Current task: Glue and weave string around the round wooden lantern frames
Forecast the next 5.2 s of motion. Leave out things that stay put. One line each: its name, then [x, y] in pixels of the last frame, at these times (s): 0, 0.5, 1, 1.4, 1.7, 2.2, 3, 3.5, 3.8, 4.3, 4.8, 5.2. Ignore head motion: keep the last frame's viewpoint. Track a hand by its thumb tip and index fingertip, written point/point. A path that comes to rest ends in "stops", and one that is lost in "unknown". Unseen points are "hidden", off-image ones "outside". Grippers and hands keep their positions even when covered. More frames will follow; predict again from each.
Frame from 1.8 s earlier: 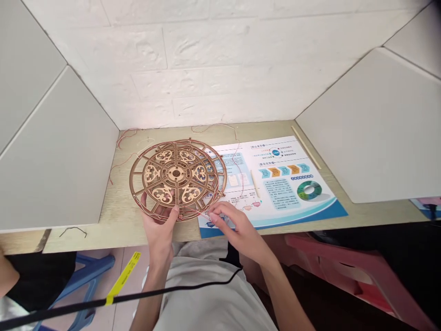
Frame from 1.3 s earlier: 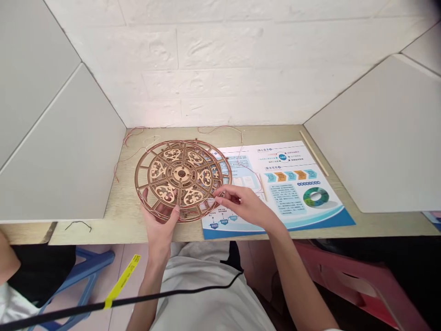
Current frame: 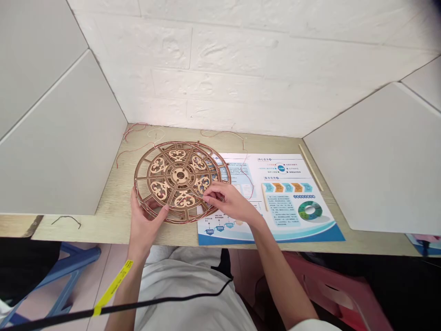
round wooden lantern frame with string: [179, 176] [179, 176] [179, 176] [179, 176] [179, 176] [179, 174] [180, 175] [180, 175] [179, 174] [180, 176] [178, 172] [174, 168]
left hand: [171, 202]/[141, 181] [171, 203]/[140, 182] [171, 203]/[142, 182] [171, 203]/[141, 182] [171, 203]/[143, 182] [169, 202]/[135, 184] [169, 200]/[152, 185] [178, 204]/[140, 183] [178, 202]/[143, 184] [178, 202]/[145, 184] [169, 197]/[144, 181] [171, 201]/[136, 180]
right hand: [201, 196]/[206, 203] [200, 196]/[203, 203] [203, 199]/[204, 204] [201, 201]/[204, 203] [201, 199]/[204, 204] [199, 198]/[200, 202] [193, 214]/[189, 199] [191, 220]/[190, 201] [194, 215]/[195, 195] [203, 212]/[199, 203] [198, 215]/[195, 198] [203, 203]/[192, 204]

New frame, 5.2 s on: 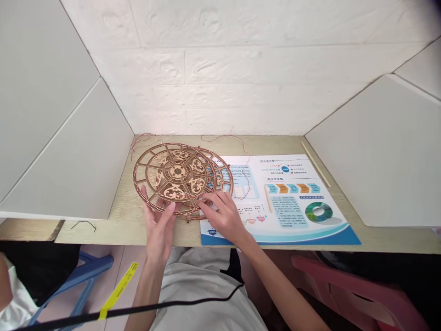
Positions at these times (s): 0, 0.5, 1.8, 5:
left hand: [175, 202]/[144, 185] [188, 199]/[174, 188] [195, 195]/[177, 185] unknown
right hand: [206, 204]/[196, 204] [203, 209]/[191, 207] [203, 211]/[194, 208] outside

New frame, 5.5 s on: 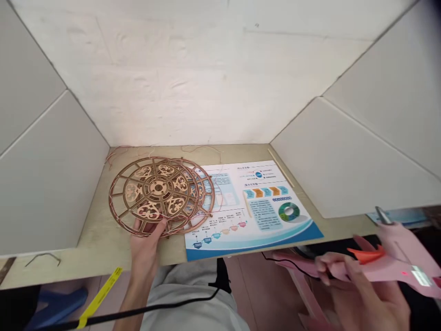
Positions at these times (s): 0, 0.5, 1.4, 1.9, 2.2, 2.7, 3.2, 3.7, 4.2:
pink hot glue gun: [339, 220] [238, 212] [206, 219] [207, 219] [206, 219] [208, 219] [203, 212] stops
left hand: [169, 216]/[154, 205] [169, 215]/[158, 210] [169, 215]/[160, 210] [169, 215]/[160, 209] [168, 215]/[161, 212] [169, 217]/[162, 213] [169, 218]/[161, 214] [166, 215]/[160, 210] [166, 217]/[161, 210]

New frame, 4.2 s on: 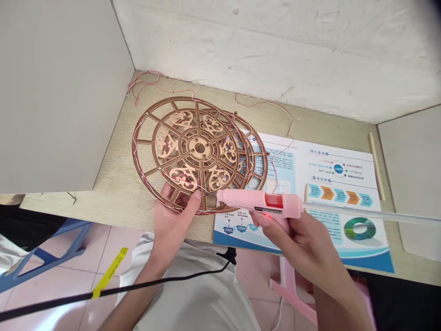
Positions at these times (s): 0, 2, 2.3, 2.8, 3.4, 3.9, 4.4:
pink hot glue gun: [263, 203] [270, 204] [267, 202] [270, 200] [268, 197] [268, 194] [281, 192]
right hand: [255, 215]/[255, 221] [262, 217]/[283, 239] [257, 212]/[281, 237] [262, 212]/[287, 236] [263, 207]/[291, 230] [263, 205]/[295, 227] unknown

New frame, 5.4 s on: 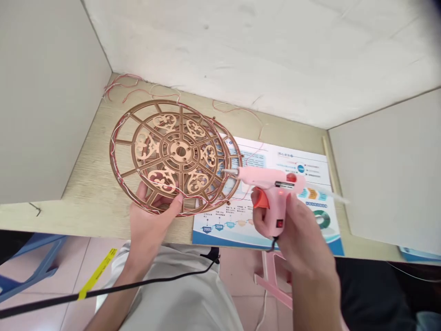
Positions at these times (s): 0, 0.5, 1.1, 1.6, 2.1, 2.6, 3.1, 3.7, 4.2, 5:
pink hot glue gun: [274, 186] [371, 203] [386, 231] [318, 192] [336, 190] [320, 192] [320, 192] [320, 192] hidden hidden
short thin wooden stick: hidden [278, 196] [278, 196] [278, 196] [278, 196] [272, 199] [234, 194] [222, 196] [215, 181] [216, 187]
right hand: [288, 189]/[273, 220] [326, 226]/[317, 192] [369, 244]/[377, 226] [317, 205]/[317, 196] [315, 201]/[311, 193] [274, 198]/[262, 186] [234, 189]/[222, 189] [219, 192]/[208, 193] [210, 173]/[207, 187] [214, 181]/[205, 190]

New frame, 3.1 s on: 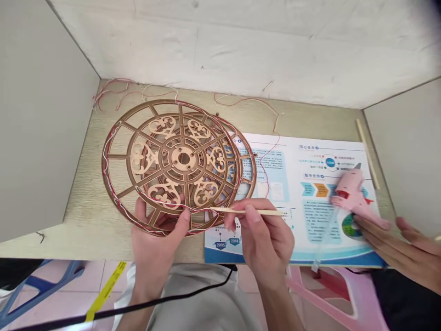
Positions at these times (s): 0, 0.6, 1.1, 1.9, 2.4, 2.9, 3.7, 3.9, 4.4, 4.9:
short thin wooden stick: [248, 211] [233, 212] [223, 194] [226, 203] [228, 205] [225, 209] [224, 209] [225, 212] stops
left hand: [190, 206]/[158, 185] [189, 205]/[164, 189] [190, 206]/[163, 189] [189, 206]/[165, 191] stops
right hand: [247, 207]/[232, 209] [229, 210]/[215, 212] [216, 188]/[213, 204] [221, 197]/[212, 209] [223, 201]/[211, 211] [215, 209]/[205, 216] [218, 210]/[208, 212] [219, 212]/[209, 214] [215, 216]/[206, 217] [220, 218]/[206, 221]

